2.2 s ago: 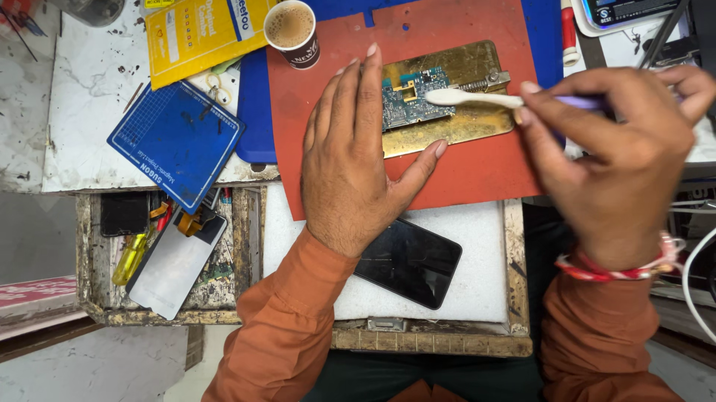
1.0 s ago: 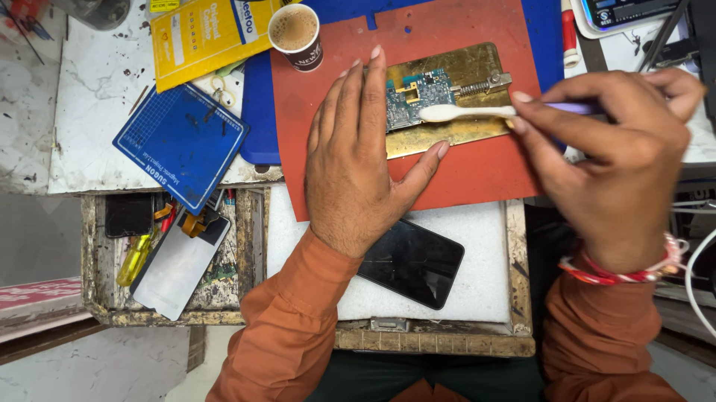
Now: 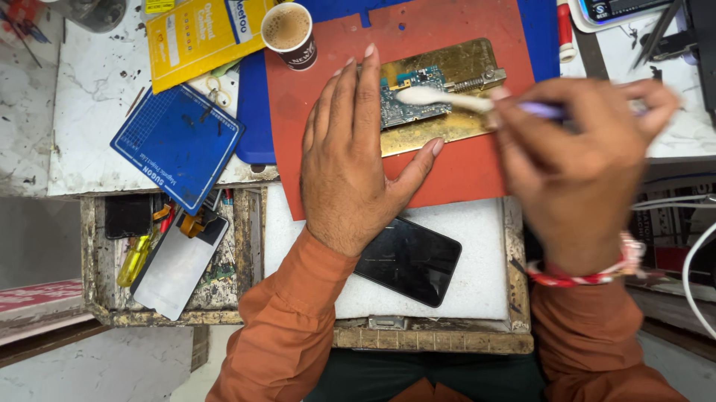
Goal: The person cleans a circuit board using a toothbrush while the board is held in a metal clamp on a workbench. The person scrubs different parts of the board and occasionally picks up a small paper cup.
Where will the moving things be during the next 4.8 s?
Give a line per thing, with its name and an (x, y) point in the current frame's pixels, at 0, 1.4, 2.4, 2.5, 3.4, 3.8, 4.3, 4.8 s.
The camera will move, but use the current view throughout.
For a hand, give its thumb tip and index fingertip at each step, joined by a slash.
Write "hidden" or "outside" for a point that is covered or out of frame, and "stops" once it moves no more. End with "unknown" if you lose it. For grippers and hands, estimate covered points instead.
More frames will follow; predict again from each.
white and purple toothbrush: (494, 105) (517, 95) (497, 108) (518, 95) (512, 96) (505, 104) (500, 108) (495, 112)
left hand: (441, 144)/(370, 52) (440, 140)/(372, 51) (442, 144)/(352, 44) (440, 143)/(342, 44) (441, 143)/(362, 56) stops
right hand: (516, 133)/(513, 120) (543, 128)/(533, 107) (529, 134)/(517, 115) (525, 135)/(514, 115) (536, 125)/(527, 109) (530, 133)/(519, 113) (527, 131)/(515, 114) (523, 136)/(511, 116)

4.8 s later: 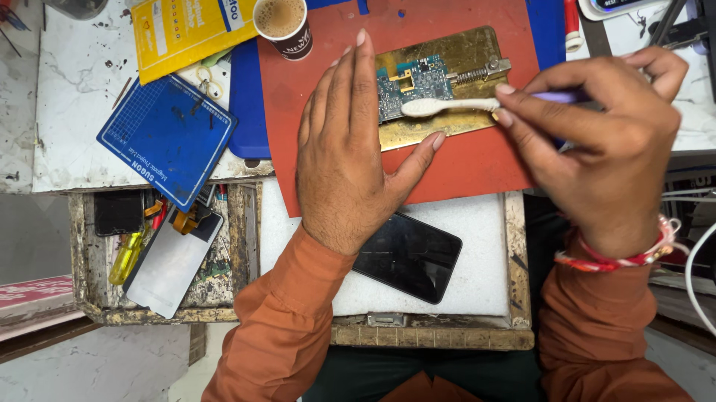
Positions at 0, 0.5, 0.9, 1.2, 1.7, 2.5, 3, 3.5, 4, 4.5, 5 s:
white and purple toothbrush: (500, 104) (496, 104) (513, 96) (524, 86) (518, 85) (512, 95) (513, 90) (514, 88) (517, 83) (508, 88) (506, 92)
left hand: (443, 138)/(363, 43) (442, 137)/(363, 41) (441, 137)/(361, 42) (441, 138)/(361, 43) (442, 142)/(348, 43) (443, 153)/(348, 47) (439, 154)/(342, 47) (437, 154)/(344, 46) (438, 144)/(345, 47) (438, 141)/(349, 45) (438, 142)/(351, 47)
right hand: (529, 129)/(517, 109) (529, 130)/(517, 109) (529, 125)/(522, 101) (543, 126)/(536, 100) (538, 124)/(531, 97) (531, 115)/(521, 88) (538, 124)/(530, 97) (537, 119)/(534, 100) (526, 127)/(518, 104) (533, 125)/(524, 98) (542, 119)/(535, 94)

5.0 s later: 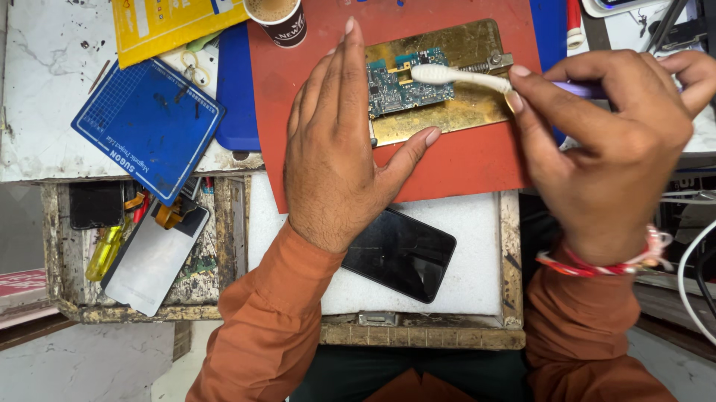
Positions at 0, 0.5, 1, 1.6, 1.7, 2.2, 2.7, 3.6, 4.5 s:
white and purple toothbrush: (509, 85) (502, 84) (513, 97) (507, 112) (511, 108) (498, 105) (489, 133) (472, 128) (467, 148)
left hand: (437, 136)/(350, 31) (437, 136)/(354, 31) (436, 136)/(352, 33) (435, 136)/(350, 32) (441, 137)/(357, 33) (437, 134)/(355, 32) (436, 139)/(355, 37) (434, 135)/(353, 36) (439, 138)/(356, 15)
right hand: (544, 114)/(538, 88) (533, 122)/(525, 99) (535, 129)/(524, 97) (531, 146)/(524, 118) (534, 143)/(529, 117) (519, 143)/(512, 110) (497, 157)/(502, 139) (481, 159)/(480, 129) (465, 190)/(471, 154)

